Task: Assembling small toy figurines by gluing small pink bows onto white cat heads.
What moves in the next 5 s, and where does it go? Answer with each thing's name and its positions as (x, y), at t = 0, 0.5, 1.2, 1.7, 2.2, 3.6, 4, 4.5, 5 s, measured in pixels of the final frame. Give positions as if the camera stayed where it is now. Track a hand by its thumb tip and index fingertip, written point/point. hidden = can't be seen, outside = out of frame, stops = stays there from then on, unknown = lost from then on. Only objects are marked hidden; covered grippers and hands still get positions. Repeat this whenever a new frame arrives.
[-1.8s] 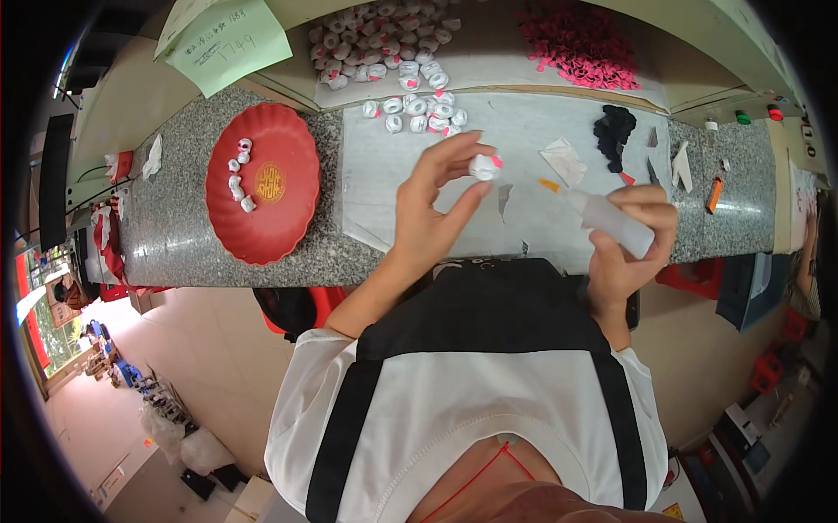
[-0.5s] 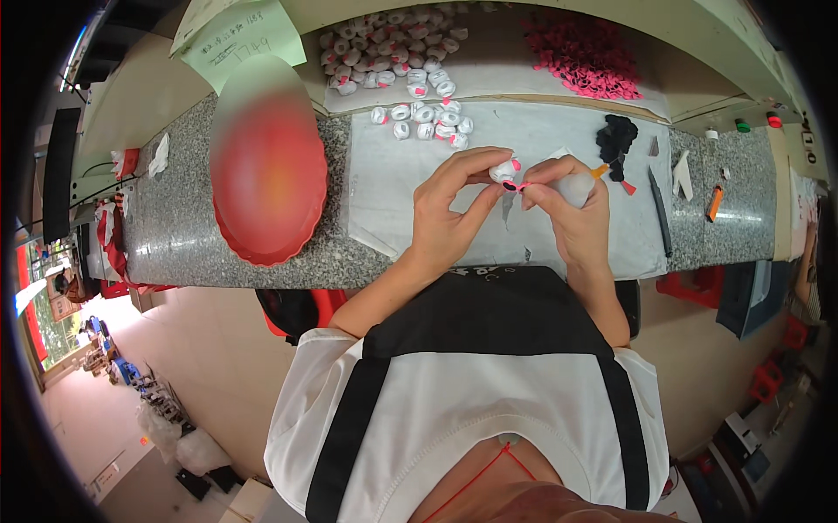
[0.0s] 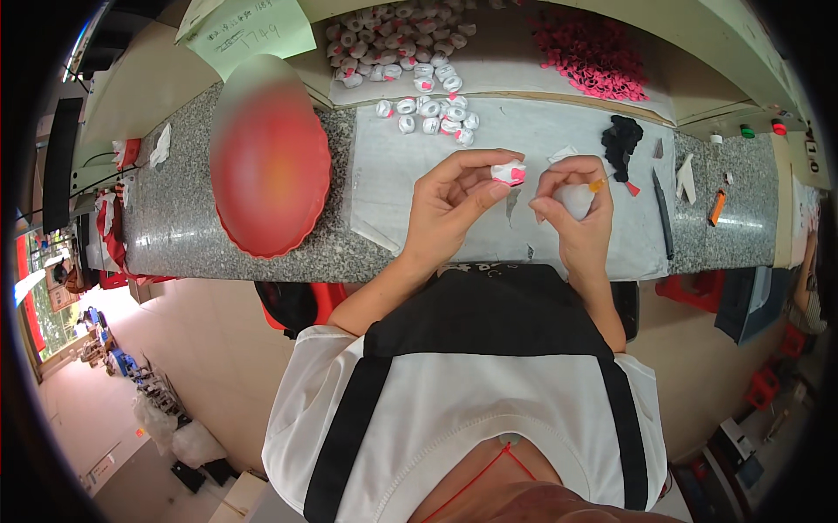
glue bottle with orange nozzle: (576, 199) (566, 197) (566, 203) (551, 177) (567, 184) (611, 275) (605, 276) (597, 270) (598, 140)
white cat head: (508, 173) (524, 193) (522, 199) (357, 161) (243, 149) stops
white cat head: (384, 109) (384, 109) (384, 109) (384, 109) (384, 115) hidden (533, 187) (527, 188) (404, 140)
small pink and black bow: (511, 183) (524, 204) hidden hidden hidden hidden hidden hidden hidden
left hand: (505, 191)/(508, 159) (511, 207)/(520, 179) (509, 213)/(515, 186) (326, 154)/(308, 136) (391, 123)/(391, 108) unknown
right hand: (533, 198)/(548, 171) (524, 207)/(528, 179) (525, 216)/(526, 189) (528, 189)/(531, 143) (562, 193)/(565, 164) (582, 290)/(632, 269) (579, 289)/(630, 271) (568, 281)/(618, 261) (588, 146)/(598, 128)

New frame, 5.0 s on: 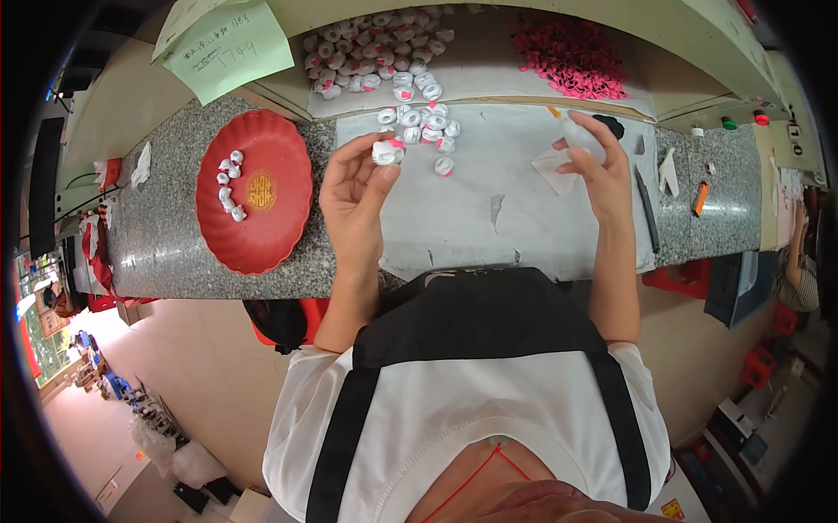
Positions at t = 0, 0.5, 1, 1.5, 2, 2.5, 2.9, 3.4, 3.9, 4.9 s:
glue bottle with orange nozzle: (581, 143) (542, 97) (579, 165) (559, 190) (549, 206) (563, 211) (561, 211) (545, 200) (556, 193) (603, 259)
white cat head: (388, 153) (369, 164) (459, 161) (504, 177) (506, 195) (512, 207) (510, 205) (469, 204) (232, 186) (232, 186)
white cat head: (386, 116) (386, 116) (386, 116) (386, 116) (386, 116) (386, 116) (386, 116) (386, 116) (397, 114) (513, 178)
small pink and black bow: hidden (526, 82) (527, 149) (504, 187) (505, 203) (511, 211) (510, 210) hidden hidden hidden
left hand: (400, 171)/(380, 138) (386, 179)/(365, 149) (465, 181)/(455, 144) (496, 189)/(499, 162) (494, 208)/(497, 176) (500, 217)/(502, 188) (504, 220)/(502, 187) (480, 207)/(472, 185) (387, 139)/(388, 120) (513, 200)/(499, 157)
right hand: (571, 149)/(581, 131) (541, 100)/(539, 81) (536, 156)/(538, 145) (514, 190)/(524, 182) (505, 216)/(510, 173) (515, 217)/(516, 187) (516, 214)/(515, 185) (501, 209)/(495, 176) (536, 202)/(540, 161) (576, 273)/(626, 248)

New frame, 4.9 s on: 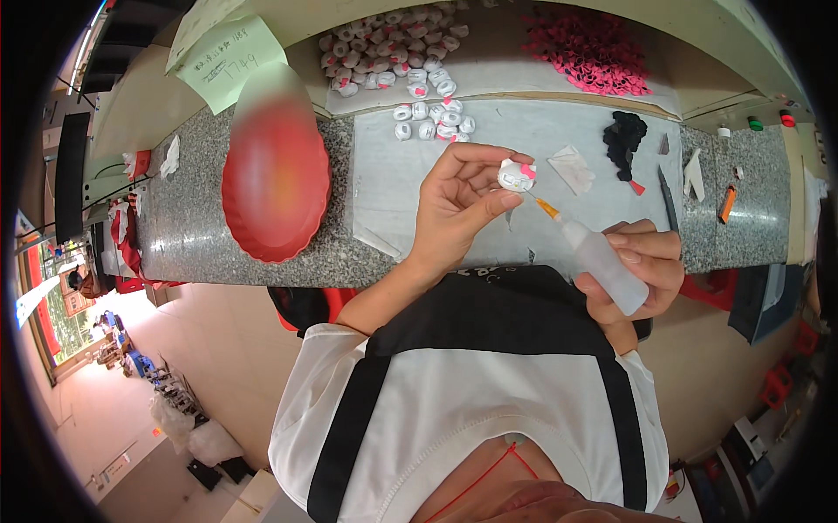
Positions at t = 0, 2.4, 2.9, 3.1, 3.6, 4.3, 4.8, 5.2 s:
glue bottle with orange nozzle: (605, 264) (547, 65) (569, 131) (594, 189) (586, 205) (568, 207) (573, 209) (562, 202)
white cat head: (517, 175) (382, 159) (421, 152) (463, 158) (517, 179) (508, 198) (501, 202) (483, 199)
small pink and black bow: hidden hidden (539, 117) (541, 176) (521, 194) (519, 204) (520, 206) hidden
left hand: (517, 198)/(503, 154) (405, 171)/(383, 137) (447, 166)/(431, 130) (487, 177)/(474, 135) (513, 192)/(517, 162) (509, 212)/(512, 182) (508, 210)/(517, 181) (503, 207)/(508, 180)
right hand: (576, 278)/(630, 255) (555, 74)/(548, 53) (545, 129)/(545, 115) (551, 175)/(558, 164) (541, 202)/(548, 195) (523, 212)/(530, 170) (524, 209)/(529, 179) (522, 208)/(522, 181)

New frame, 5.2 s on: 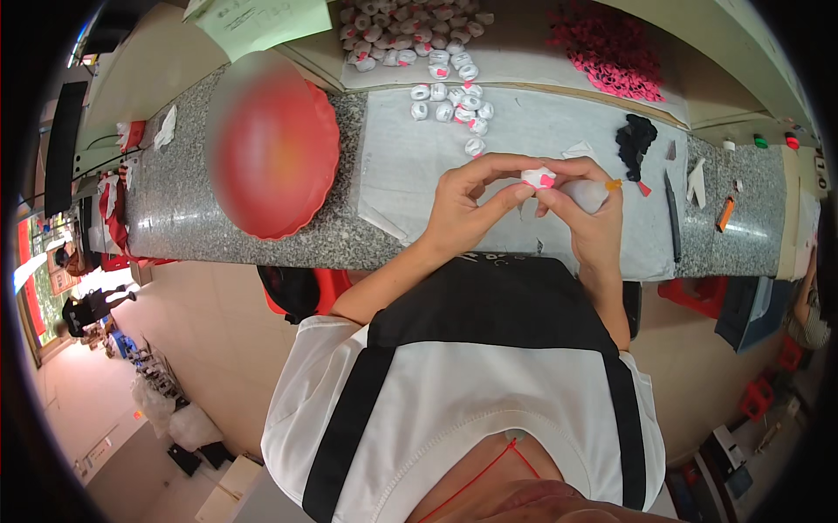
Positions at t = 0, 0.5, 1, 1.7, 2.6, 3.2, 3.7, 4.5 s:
glue bottle with orange nozzle: (587, 195) (570, 203) (589, 167) (667, 215) (606, 254) (605, 251) (596, 252) (599, 65)
white cat head: (538, 178) (533, 195) (390, 176) (253, 173) stops
white cat head: (474, 146) (474, 146) (474, 146) (521, 153) (530, 166) (532, 171) (526, 171) (431, 125)
left hand: (530, 194)/(537, 168) (507, 216)/(512, 191) (425, 149)/(421, 128) (521, 175)/(523, 142) (528, 186)/(527, 145) (529, 190)/(532, 150) (524, 196)/(532, 158) (441, 143)/(431, 108)
right hand: (548, 197)/(549, 171) (522, 210)/(528, 185) (569, 178)/(584, 133) (660, 229)/(683, 200) (578, 258)/(634, 246) (575, 253)/(629, 244) (562, 257)/(619, 245) (585, 67)/(598, 57)

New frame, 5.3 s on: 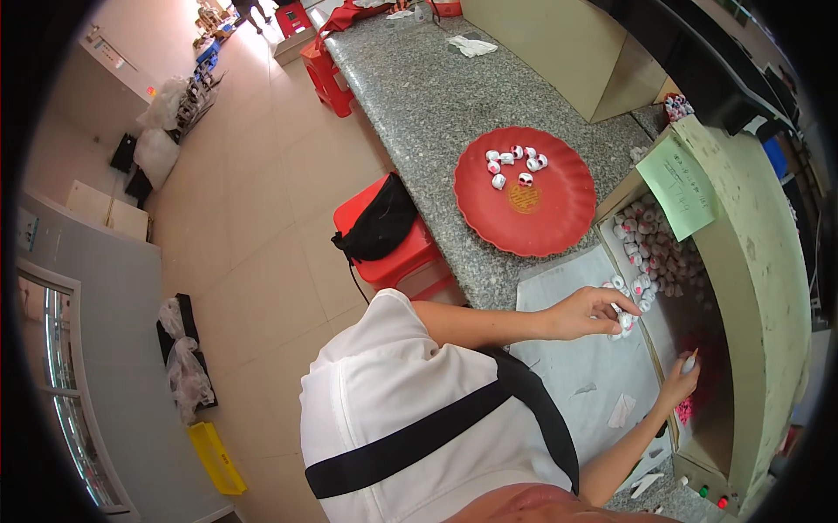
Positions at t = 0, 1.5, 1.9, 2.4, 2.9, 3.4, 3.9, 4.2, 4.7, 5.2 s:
glue bottle with orange nozzle: (689, 363) (634, 426) (636, 430) (641, 430) (634, 421) (626, 421) stops
white cat head: (625, 318) (633, 361) (636, 368) (630, 374) (628, 382) (622, 393) (623, 400) (622, 397) (621, 396) (623, 387)
left hand: (620, 332)/(637, 315) (620, 372)/(643, 355) (623, 377)/(645, 360) (616, 381)/(639, 367) (616, 386)/(639, 376) (611, 394)/(630, 386) (613, 396)/(627, 392) (614, 397)/(627, 391) (613, 397)/(628, 391) (616, 387)/(630, 382)
right hand: (684, 354)/(691, 352) (630, 406)/(634, 405) (626, 410)/(633, 410) (626, 407)/(632, 409) (622, 397)/(630, 399) (610, 398)/(630, 388) (612, 403)/(628, 394) (612, 403)/(629, 390) (612, 402)/(628, 392) (617, 395)/(631, 382)

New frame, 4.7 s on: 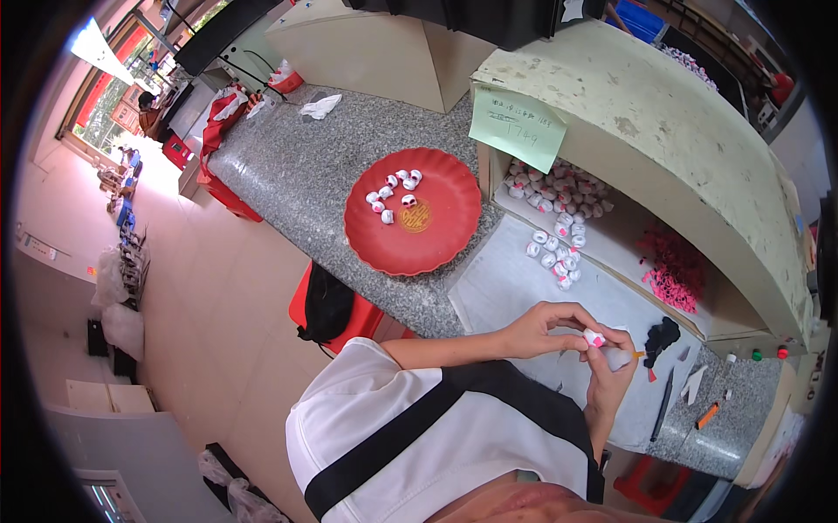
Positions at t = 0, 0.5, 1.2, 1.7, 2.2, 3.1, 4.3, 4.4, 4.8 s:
glue bottle with orange nozzle: (617, 357) (617, 351) (609, 365) (600, 339) (631, 351) (620, 391) (618, 389) (617, 389) (652, 348)
white cat head: (594, 337) (593, 328) (583, 349) (477, 237) hidden hidden hidden hidden hidden
white cat head: (533, 248) (533, 248) (533, 248) (533, 248) (537, 253) (595, 321) (594, 328) (587, 316) (555, 267)
left hand: (584, 343)/(598, 330) (583, 333)/(596, 320) (574, 356)/(588, 339) (492, 256)/(493, 239) (539, 266)/(550, 254) (590, 336)/(600, 304) (586, 342)/(601, 317) unknown
right hand: (590, 347)/(601, 329) (591, 339)/(600, 318) (580, 361)/(589, 339) (573, 341)/(596, 303) (625, 360)/(636, 341) (583, 394)/(633, 388) (591, 391)/(632, 384) (590, 390)/(632, 383) (638, 348)/(658, 334)

